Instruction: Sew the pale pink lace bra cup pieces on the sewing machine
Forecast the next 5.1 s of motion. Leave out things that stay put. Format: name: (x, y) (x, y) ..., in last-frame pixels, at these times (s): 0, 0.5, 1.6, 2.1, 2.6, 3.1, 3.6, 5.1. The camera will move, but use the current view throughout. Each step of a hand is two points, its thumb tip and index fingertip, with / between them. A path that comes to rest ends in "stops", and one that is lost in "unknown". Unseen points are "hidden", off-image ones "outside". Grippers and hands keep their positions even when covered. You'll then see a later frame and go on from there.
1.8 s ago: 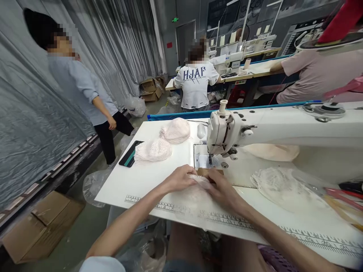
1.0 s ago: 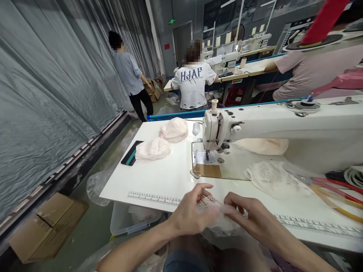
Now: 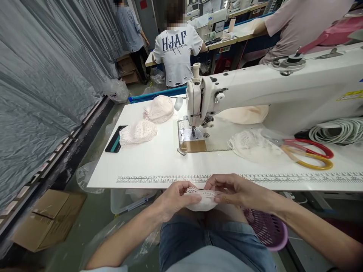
pale pink lace bra cup piece: (202, 200) (205, 207) (204, 209) (206, 204) (201, 185) (186, 162) (185, 153) (185, 134)
left hand: (206, 198)/(201, 193) (203, 197)/(202, 202) (211, 204)/(207, 201) (210, 200)/(206, 197) (206, 175)/(203, 174) (192, 141)/(190, 143) (184, 132)/(188, 134) (190, 140)/(193, 145)
right hand: (212, 199)/(207, 195) (216, 201)/(219, 208) (214, 205)/(219, 208) (221, 204)/(226, 208) (212, 176)/(207, 181) (205, 148)/(198, 153) (200, 142)/(193, 146) (202, 140)/(196, 140)

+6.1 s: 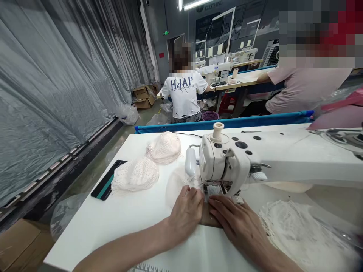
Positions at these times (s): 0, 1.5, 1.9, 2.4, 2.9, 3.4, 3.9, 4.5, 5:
pale pink lace bra cup piece: (187, 184) outside outside outside outside outside outside outside outside
right hand: (217, 209)/(210, 201) outside outside outside outside outside outside outside outside

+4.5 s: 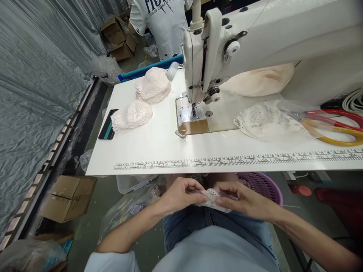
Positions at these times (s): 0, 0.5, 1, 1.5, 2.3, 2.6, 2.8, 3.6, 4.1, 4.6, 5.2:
pale pink lace bra cup piece: (212, 199) (212, 198) (192, 172) (190, 141) (192, 134) (190, 130) (188, 125) (186, 115) (184, 115) (177, 112) (158, 132)
left hand: (210, 199)/(206, 196) (211, 200)/(209, 196) (197, 152)/(197, 156) (192, 121)/(193, 124) (195, 120)/(192, 125) (194, 120)/(191, 121) (191, 116)/(192, 119) (188, 120)/(194, 123) (189, 123)/(190, 127) (190, 117)/(188, 117) (168, 155)/(166, 141)
right hand: (215, 201)/(224, 204) (213, 200)/(222, 204) (200, 159)/(212, 169) (210, 122)/(198, 125) (210, 124)/(196, 126) (211, 123)/(195, 124) (210, 124)/(195, 124) (212, 122)/(200, 125) (210, 122)/(203, 129) (205, 124)/(197, 122) (180, 168)/(175, 147)

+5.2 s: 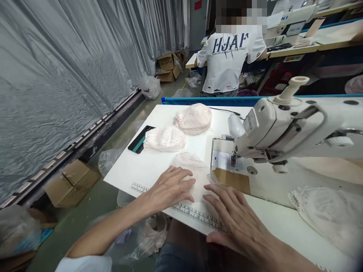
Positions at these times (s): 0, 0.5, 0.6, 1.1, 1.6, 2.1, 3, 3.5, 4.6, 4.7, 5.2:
pale pink lace bra cup piece: (190, 172) outside outside outside outside (197, 206) (213, 170) (214, 168) (209, 154) (208, 153) (209, 151)
left hand: (196, 205)/(197, 187) outside outside outside/(214, 264) (215, 250)/(208, 246) (214, 183)/(207, 182) (231, 169)/(229, 172) (232, 173)/(229, 172) (234, 163)/(225, 166) (231, 163)/(230, 168) (232, 169)/(235, 175)
right hand: (207, 231)/(206, 199) outside outside outside (232, 260)/(230, 260) (226, 202)/(228, 206) (252, 185)/(233, 177) (256, 190)/(239, 183) (258, 184)/(237, 179) (259, 186)/(238, 181) (257, 188)/(237, 183)

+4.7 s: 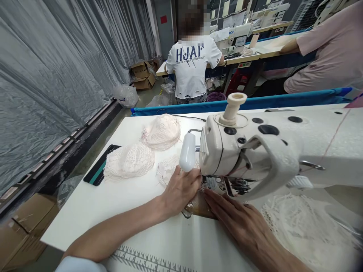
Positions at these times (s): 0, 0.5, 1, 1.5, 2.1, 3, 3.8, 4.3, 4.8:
pale pink lace bra cup piece: (172, 175) (172, 173) (173, 168) (170, 165) (198, 183) (270, 230) (292, 220) (304, 228) (304, 228)
pale pink lace bra cup piece: (303, 227) (303, 227) (303, 227) (303, 227) (286, 213) (207, 234) (205, 269) (205, 265) (208, 241)
left hand: (198, 182)/(199, 186) (200, 190)/(204, 195) (199, 186)/(203, 186) (195, 176)/(197, 174) unknown
right hand: (228, 208)/(208, 202) (225, 212)/(207, 205) (216, 206)/(205, 196) (211, 211)/(205, 204) (326, 252)/(306, 250) outside outside/(247, 231) (207, 250)/(213, 243) (211, 224)/(222, 237)

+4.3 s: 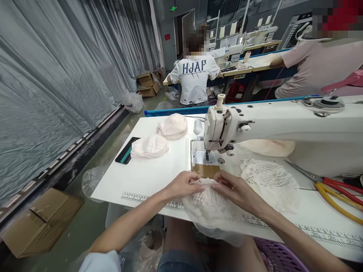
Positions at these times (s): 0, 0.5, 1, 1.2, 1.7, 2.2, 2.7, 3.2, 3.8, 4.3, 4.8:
pale pink lace bra cup piece: (211, 207) (212, 196) (215, 186) (216, 184) (211, 173) (212, 172) (214, 171) (213, 171) (213, 170) stops
left hand: (208, 188)/(203, 189) (203, 181)/(202, 180) (203, 171)/(208, 170) (203, 170)/(209, 169) (202, 159)/(204, 161) (213, 176)/(210, 171) (209, 168)/(210, 169) (207, 171)/(208, 176) (207, 171)/(210, 175) (208, 173)/(211, 176) (211, 173)/(212, 176)
right hand: (212, 183)/(216, 185) (215, 175)/(222, 185) (218, 165)/(222, 169) (221, 164)/(219, 162) (218, 162)/(216, 161) (216, 185)/(214, 169) (221, 170)/(217, 170) (222, 177)/(215, 178) stops

